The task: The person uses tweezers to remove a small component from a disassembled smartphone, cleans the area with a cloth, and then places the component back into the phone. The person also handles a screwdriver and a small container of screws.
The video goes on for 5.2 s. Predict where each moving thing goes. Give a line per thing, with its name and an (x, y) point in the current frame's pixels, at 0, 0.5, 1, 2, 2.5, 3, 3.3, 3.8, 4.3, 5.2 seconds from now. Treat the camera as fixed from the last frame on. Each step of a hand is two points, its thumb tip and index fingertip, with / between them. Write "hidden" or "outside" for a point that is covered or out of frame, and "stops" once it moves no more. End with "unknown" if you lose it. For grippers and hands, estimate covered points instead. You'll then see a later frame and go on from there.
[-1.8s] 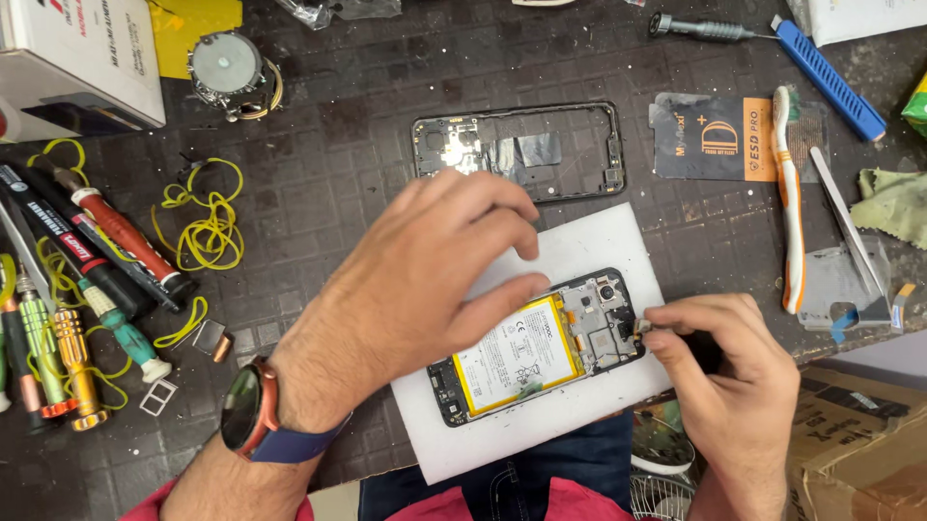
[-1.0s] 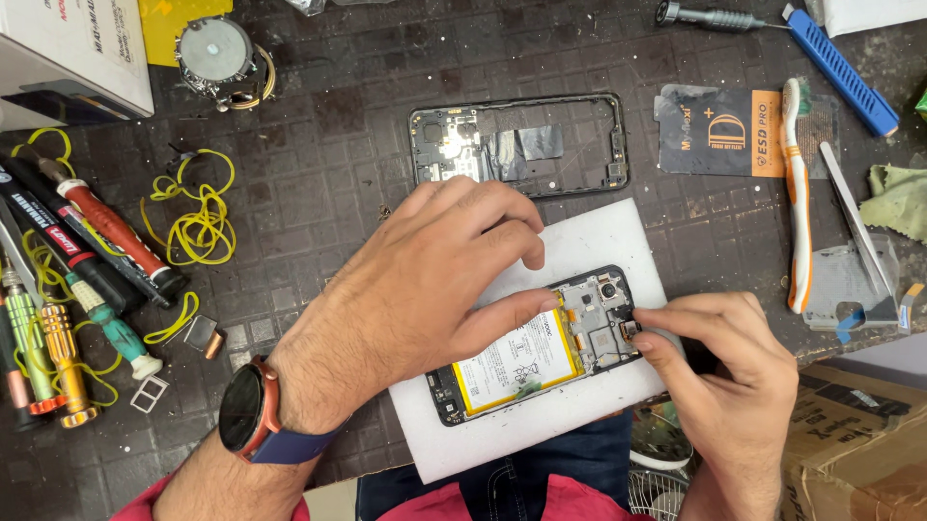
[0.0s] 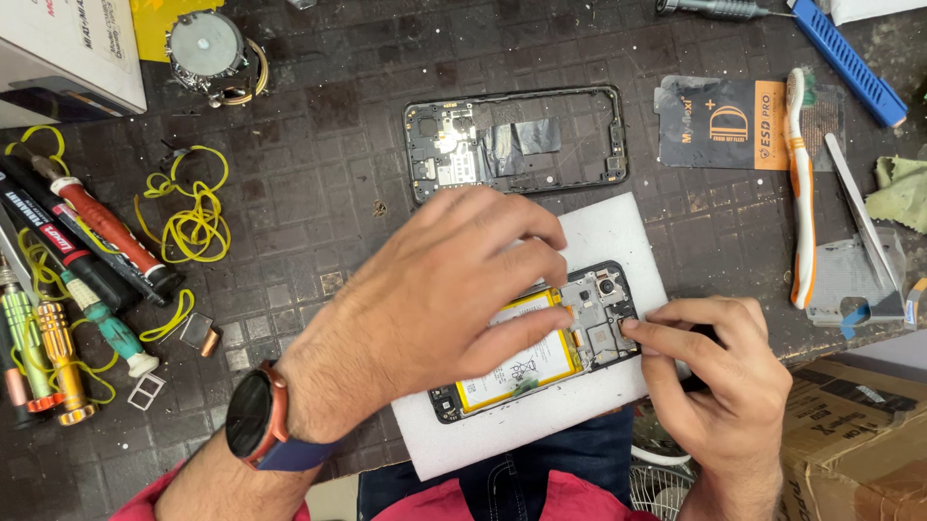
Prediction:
metal tweezers: (863, 214) (863, 214) (863, 214) (882, 338) (771, 359) (772, 358) (770, 360) (781, 364) (776, 369) (775, 377)
left hand: (561, 329)/(543, 288) (605, 415)/(639, 336) (598, 420)/(627, 338) (601, 416)/(625, 334) (595, 415)/(628, 332) (597, 415)/(634, 330) (599, 412)/(636, 330) (596, 410)/(632, 328) (596, 407)/(632, 329) (592, 404)/(630, 331)
right hand: (649, 344)/(638, 323) (673, 334)/(678, 321) (870, 289)/(898, 258) (874, 346)/(859, 341) (698, 348)/(717, 346) (697, 345)/(715, 344) (694, 345)/(713, 344) (704, 348)/(727, 345) (695, 346)/(719, 347) (697, 347)/(724, 351)

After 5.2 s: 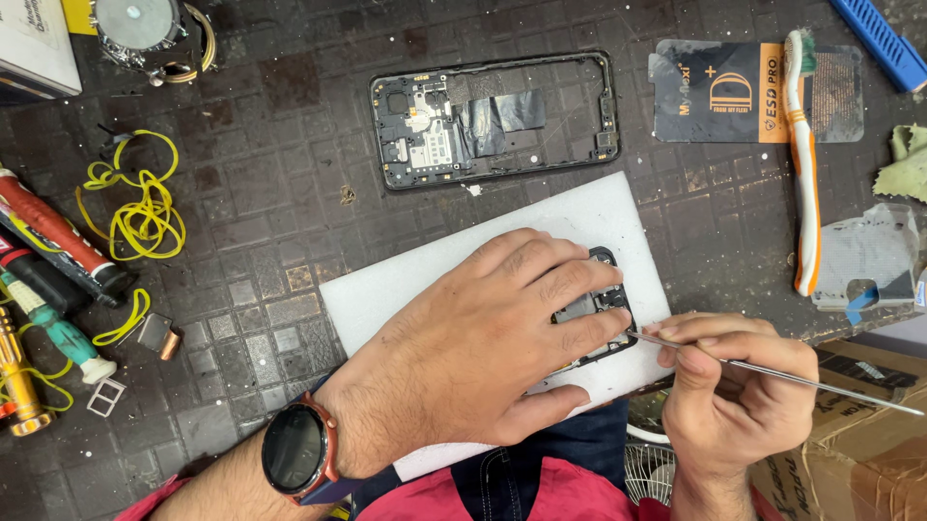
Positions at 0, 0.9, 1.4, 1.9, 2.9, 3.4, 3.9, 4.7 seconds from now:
metal tweezers: (772, 373) (773, 377) (773, 379) (772, 378) (768, 392) (756, 405) (755, 404) (757, 418)
left hand: (574, 405)/(616, 328) (575, 404)/(617, 323) (575, 405)/(616, 321) (573, 404)/(614, 320) (579, 411)/(607, 306) stops
right hand: (689, 341)/(719, 343) (687, 348)/(721, 339) (689, 354)/(719, 349) (686, 346)/(717, 344) (684, 354)/(727, 359) (679, 348)/(718, 367) (676, 349)/(716, 366) (681, 374)/(715, 371)

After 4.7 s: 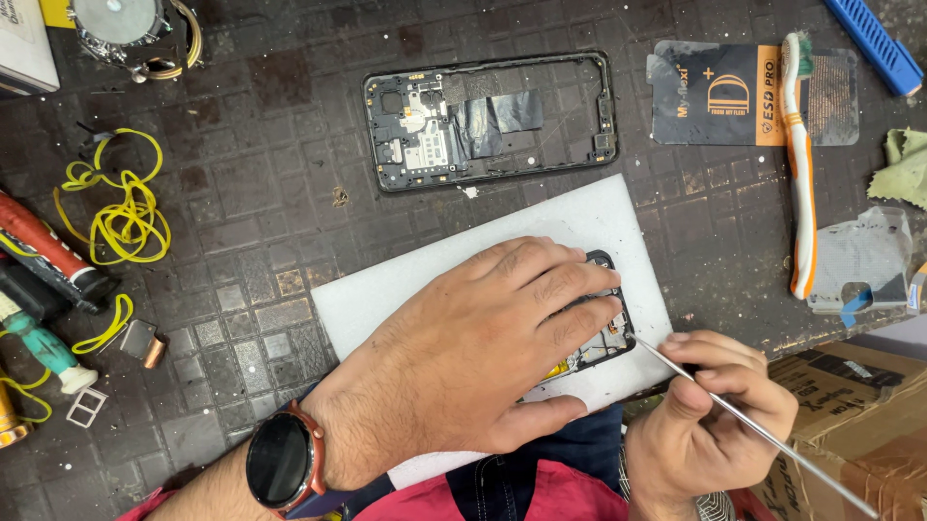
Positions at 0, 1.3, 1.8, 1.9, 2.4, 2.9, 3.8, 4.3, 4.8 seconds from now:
metal tweezers: (753, 426) (754, 424) (760, 421) (760, 420) (813, 353) (871, 280) (843, 306) (823, 319) (787, 320)
left hand: (572, 415)/(603, 310) (572, 412)/(615, 328) (571, 417)/(615, 325) (572, 415)/(618, 325) (570, 431)/(628, 296) (569, 437)/(625, 295) (591, 443)/(628, 264) (592, 430)/(624, 264) (591, 432)/(622, 300)
right hand: (678, 380)/(711, 377) (675, 369)/(711, 375) (683, 374)/(719, 378) (682, 367)/(722, 377) (842, 381)/(793, 361) (713, 247)/(786, 214) (789, 307)/(796, 293) (724, 314)/(742, 304) (677, 326)/(692, 318)

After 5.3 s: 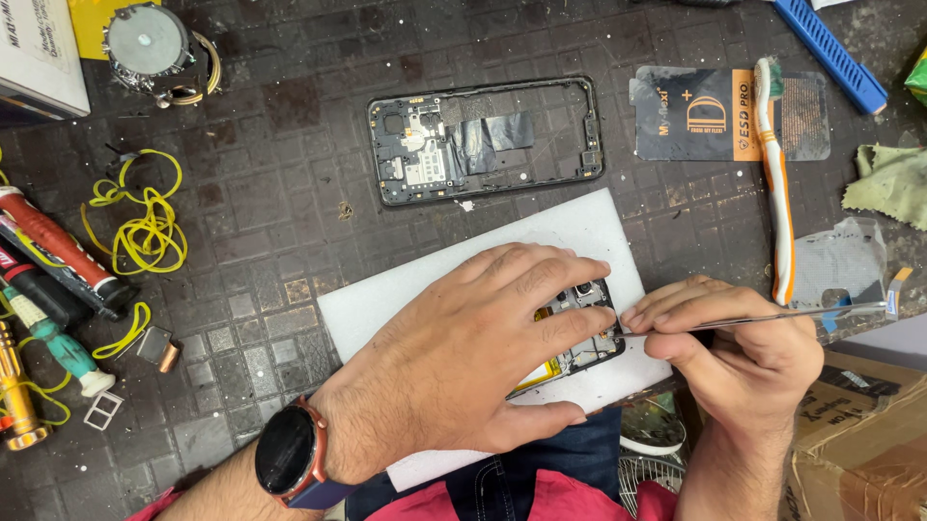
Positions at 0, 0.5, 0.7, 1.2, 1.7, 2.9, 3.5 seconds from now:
metal tweezers: (758, 318) (756, 321) (765, 308) (757, 309) (764, 302) (755, 299) (775, 279)
left hand: (575, 422)/(607, 323) (571, 417)/(608, 332) (570, 418)/(605, 333) (573, 415)/(603, 327) (571, 413)/(605, 324) (571, 417)/(596, 318) (585, 447)/(602, 307)
right hand: (650, 329)/(666, 319) (642, 329)/(661, 317) (662, 320)/(670, 318) (646, 311)/(664, 305) (652, 306)/(671, 301) (677, 308)/(694, 298) (689, 291)/(696, 290)

